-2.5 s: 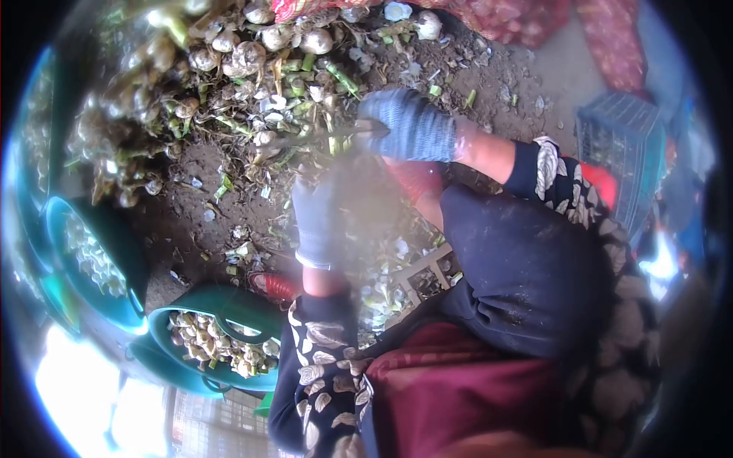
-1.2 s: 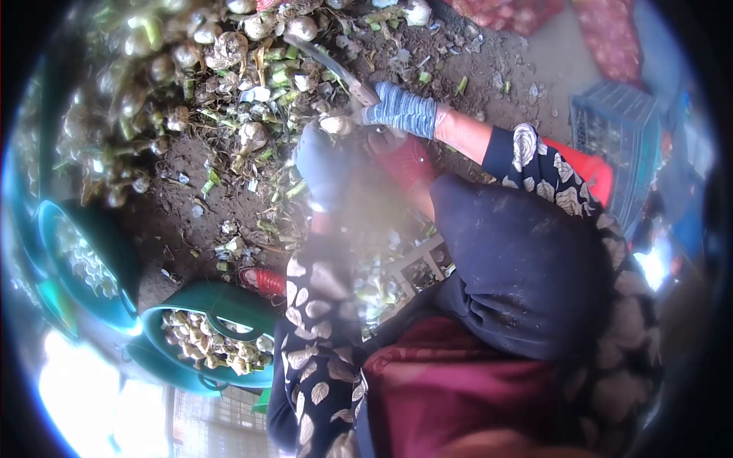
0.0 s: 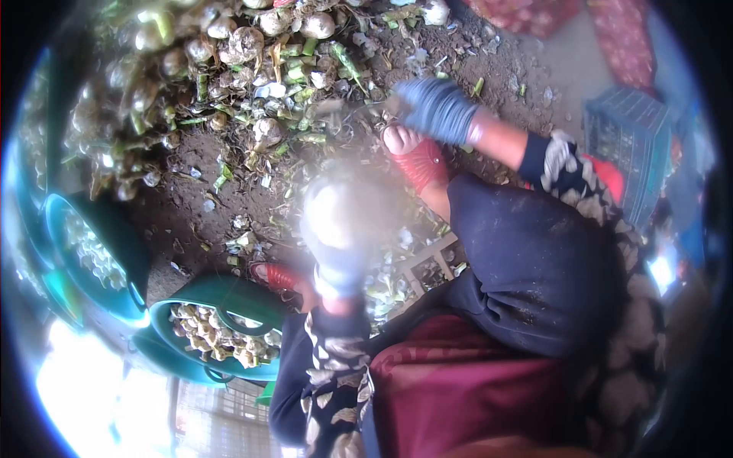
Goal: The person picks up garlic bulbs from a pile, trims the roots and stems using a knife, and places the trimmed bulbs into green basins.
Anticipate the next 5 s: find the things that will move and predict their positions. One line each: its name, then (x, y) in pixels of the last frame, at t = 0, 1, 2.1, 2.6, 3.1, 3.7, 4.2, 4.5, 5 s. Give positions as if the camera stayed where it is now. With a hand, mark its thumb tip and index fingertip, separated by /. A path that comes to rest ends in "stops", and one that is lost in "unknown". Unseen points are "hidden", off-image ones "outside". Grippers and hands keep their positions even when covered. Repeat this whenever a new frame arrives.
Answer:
curved knife with wooden handle: (361, 108) (327, 128) (355, 68) (312, 100) (327, 187) (410, 69) (336, 72) (333, 133) (381, 95)
garlic bulb with green stem: (334, 208) (335, 159) hidden hidden hidden hidden hidden hidden hidden
garlic bulb with roots: (267, 132) (267, 132) (295, 146) (327, 152) (324, 158) (296, 194) (348, 135) (337, 168) (226, 330)
left hand: (356, 178)/(346, 174) (339, 151)/(347, 148) (278, 143)/(292, 139) (347, 165)/(348, 140) (353, 189)/(337, 164) (329, 189)/(301, 166) (301, 158)/(319, 135) (353, 158)/(355, 149) (243, 336)/(232, 331)
right hand: (399, 112)/(402, 109) (374, 131)/(371, 105) (375, 122)/(384, 113) (362, 156)/(349, 123) (389, 149)/(365, 122) (422, 85)/(422, 78) (362, 159)/(345, 119) (370, 138)/(378, 116) (399, 115)/(403, 106)

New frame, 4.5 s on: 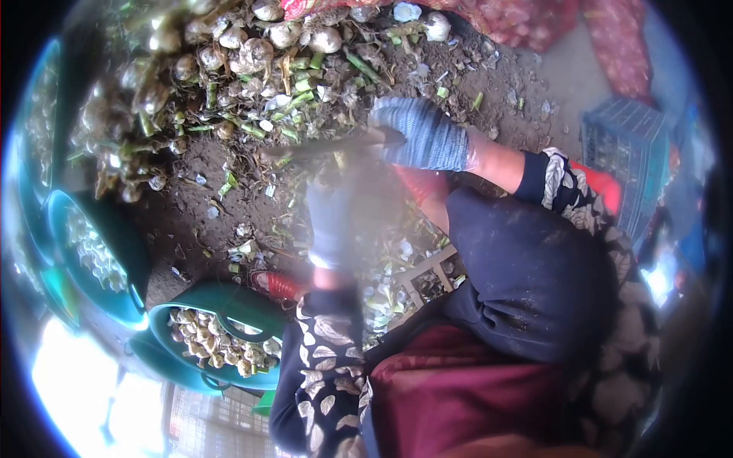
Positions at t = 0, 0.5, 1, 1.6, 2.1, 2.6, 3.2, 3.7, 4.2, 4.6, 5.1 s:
curved knife with wooden handle: (338, 144) (384, 109) (397, 106) hidden hidden hidden (335, 127) (325, 199) (401, 80) (356, 145) (337, 221)
garlic bulb with roots: (341, 177) (226, 335) hidden hidden hidden hidden hidden hidden hidden hidden hidden
large garlic bulb: hidden hidden hidden hidden hidden (194, 179) (281, 163) (322, 166) (409, 246) (336, 183) (327, 184)
left hand: (357, 169)/(359, 160) (243, 342)/(232, 336) (189, 170)/(174, 162) (166, 190)/(161, 174) (157, 201)/(143, 210) (199, 178)/(195, 186) (312, 175)/(301, 147) (341, 195)/(325, 177) (347, 209)/(372, 186) (347, 181)/(326, 151) (380, 192)/(330, 173)
right hand: (373, 150)/(381, 129) (401, 128)/(405, 120) (404, 127)/(408, 121) (403, 144)/(407, 136) (404, 156)/(406, 147) (397, 153)/(399, 141) (387, 133)/(381, 95) (392, 148)/(370, 122) (414, 73)/(426, 76) (410, 145)/(406, 116) (405, 174)/(388, 143)

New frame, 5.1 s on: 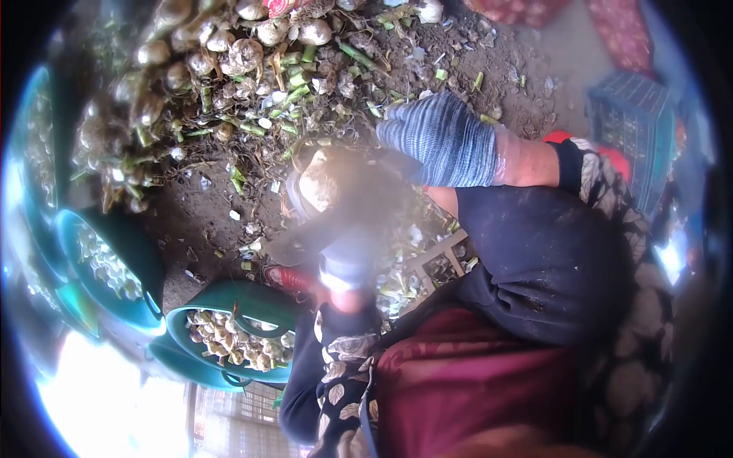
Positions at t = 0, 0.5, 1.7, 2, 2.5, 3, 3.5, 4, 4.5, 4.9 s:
curved knife with wooden handle: (340, 215) (363, 113) (396, 102) (390, 108) (391, 105) (384, 93) (374, 98) (337, 192) (367, 110) (346, 79)
large garlic bulb: (326, 180) (337, 220) (282, 204) (230, 343) hidden hidden hidden hidden hidden hidden
garlic bulb with thick green stem: hidden hidden hidden hidden hidden (266, 187) (272, 149) (340, 159) (346, 194) (367, 138)
left hand: (381, 184)/(328, 168) (330, 208)/(303, 185) (290, 205)/(289, 203) (253, 342)/(237, 342) (241, 113)/(203, 129) (278, 177)/(246, 183) (298, 147)/(262, 147) (368, 174)/(352, 157) (343, 188)/(347, 164) (370, 162)/(355, 126)
right hand: (406, 162)/(386, 132) (412, 121)/(410, 102) (419, 114)/(425, 105) (412, 123)/(417, 109) (410, 122)/(413, 113) (408, 114)/(408, 104) (398, 117)/(399, 100) (394, 144)/(380, 127) (400, 101)/(397, 94) (387, 137)/(371, 109)

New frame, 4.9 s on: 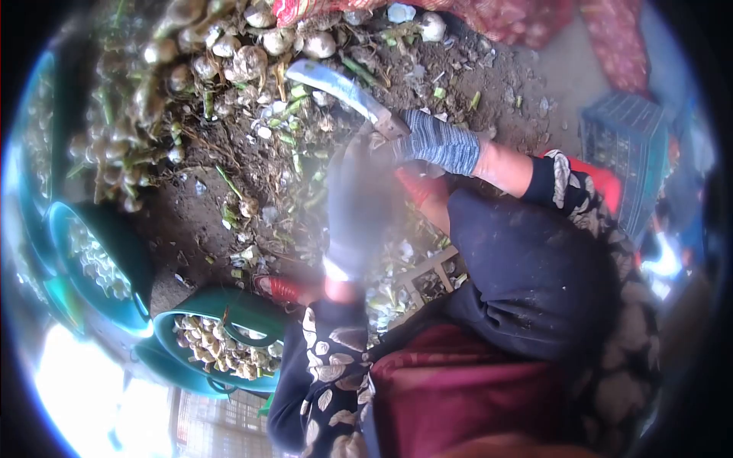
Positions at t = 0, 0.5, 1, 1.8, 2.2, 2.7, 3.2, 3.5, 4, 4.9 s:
curved knife with wooden handle: (349, 95) (333, 140) (386, 123) (382, 108) (369, 117) (323, 157) (349, 109) (339, 94) (353, 96) (345, 224)
garlic bulb with thick green stem: (366, 155) (343, 172) (225, 343) hidden hidden hidden hidden hidden hidden hidden
garlic bulb with pale stem: hidden hidden hidden (218, 114) (281, 184) (334, 173) (325, 187) (366, 165) (351, 163) (347, 195)
left hand: (368, 178)/(356, 142) (348, 166)/(348, 162) (239, 338)/(231, 332) (240, 113)/(217, 112) (305, 195)/(306, 182) (346, 187)/(354, 176) (295, 173)/(328, 156) (314, 164)/(328, 165) (381, 180)/(348, 145) (373, 194)/(353, 176)
right hand: (386, 155)/(372, 126) (372, 142)/(377, 125) (399, 140)/(405, 128) (395, 132)/(395, 125) (378, 143)/(385, 132) (369, 159)/(369, 141) (380, 173)/(371, 144) (372, 163)/(365, 143) (378, 165)/(360, 135) (400, 177)/(382, 147)

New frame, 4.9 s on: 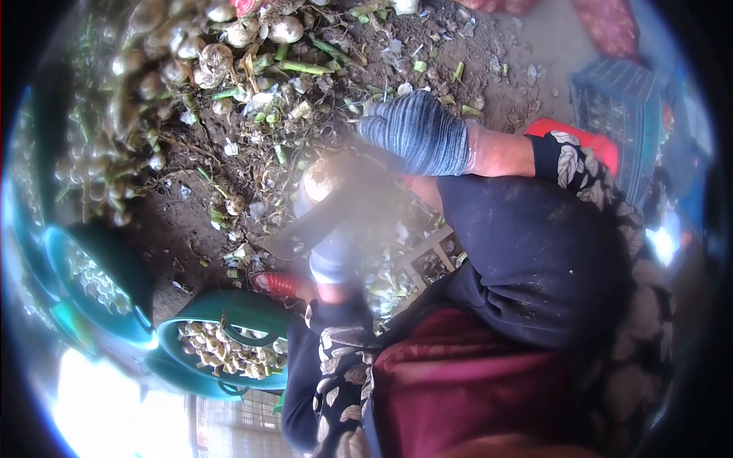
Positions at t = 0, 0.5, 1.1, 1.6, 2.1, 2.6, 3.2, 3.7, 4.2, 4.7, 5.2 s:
curved knife with wooden handle: (326, 212) (382, 35) (342, 50) (339, 73) (342, 61) (341, 81) (311, 183) (317, 178) (306, 193) (361, 98) (354, 35)
garlic bulb with pale stem: (326, 181) (323, 188) (298, 185) hidden hidden hidden hidden hidden hidden hidden hidden
small garlic bulb with long green stem: hidden hidden hidden hidden hidden (234, 168) (303, 152) (305, 167) (299, 168) (282, 205) (357, 102)
small garlic bulb with thin stem: (235, 205) (235, 205) (235, 205) (235, 205) (244, 190) hidden hidden hidden hidden hidden hidden
left hand: (353, 177)/(331, 160) (376, 194)/(351, 164) (326, 191)/(319, 173) (224, 291)/(217, 269) (249, 199)/(231, 184) (247, 163)/(224, 161) (334, 170)/(320, 146) (320, 186)/(319, 172) (315, 179)/(308, 159) (299, 183)/(285, 171) (276, 172)/(268, 161)
right hand: (382, 156)/(359, 125) (387, 88)/(389, 83) (360, 130)/(352, 116) (369, 119)/(363, 104) (362, 114)/(362, 111) (369, 125)/(369, 111) (370, 139)/(351, 116) (375, 127)/(357, 110) (364, 152)/(349, 127) (387, 116)/(392, 99) (362, 128)/(349, 97)

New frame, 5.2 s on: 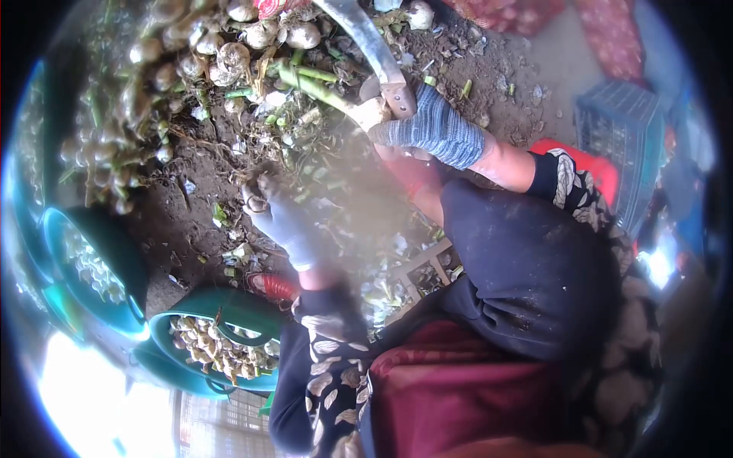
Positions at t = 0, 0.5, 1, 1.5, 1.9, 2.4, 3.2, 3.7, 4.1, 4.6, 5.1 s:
curved knife with wooden handle: (372, 48) (398, 94) (684, 213) (561, 117) (367, 98) (374, 91) (384, 63) (395, 77) (375, 77) (353, 86) (318, 102)
small garlic bulb with long green stem: (370, 113) (418, 112) (686, 230) hidden hidden hidden hidden hidden hidden hidden hidden
garlic bulb with dry stem: hidden hidden hidden hidden hidden (240, 57) (272, 101) (216, 188) (216, 188) (216, 188) hidden
garlic bulb with long dry stalk: hidden hidden hidden hidden hidden hidden hidden hidden hidden (206, 141) (327, 158)
left hand: (285, 174)/(278, 163) (331, 168)/(326, 159) (287, 231)/(294, 226) (308, 255)/(311, 254) (289, 229)/(276, 219) (237, 83)/(213, 88) (324, 130)/(310, 103) (232, 204)/(216, 200) (226, 107)/(204, 101) (272, 149)/(242, 138) (328, 171)/(311, 155)
right hand: (373, 138)/(362, 108) (430, 120)/(431, 95) (675, 210)/(681, 208) (527, 167)/(529, 162) (383, 151)/(391, 146) (383, 134)/(385, 130) (392, 112)/(405, 112) (402, 118)/(411, 123) (385, 123)/(394, 126) (379, 136)/(383, 127) (352, 161)/(349, 141)

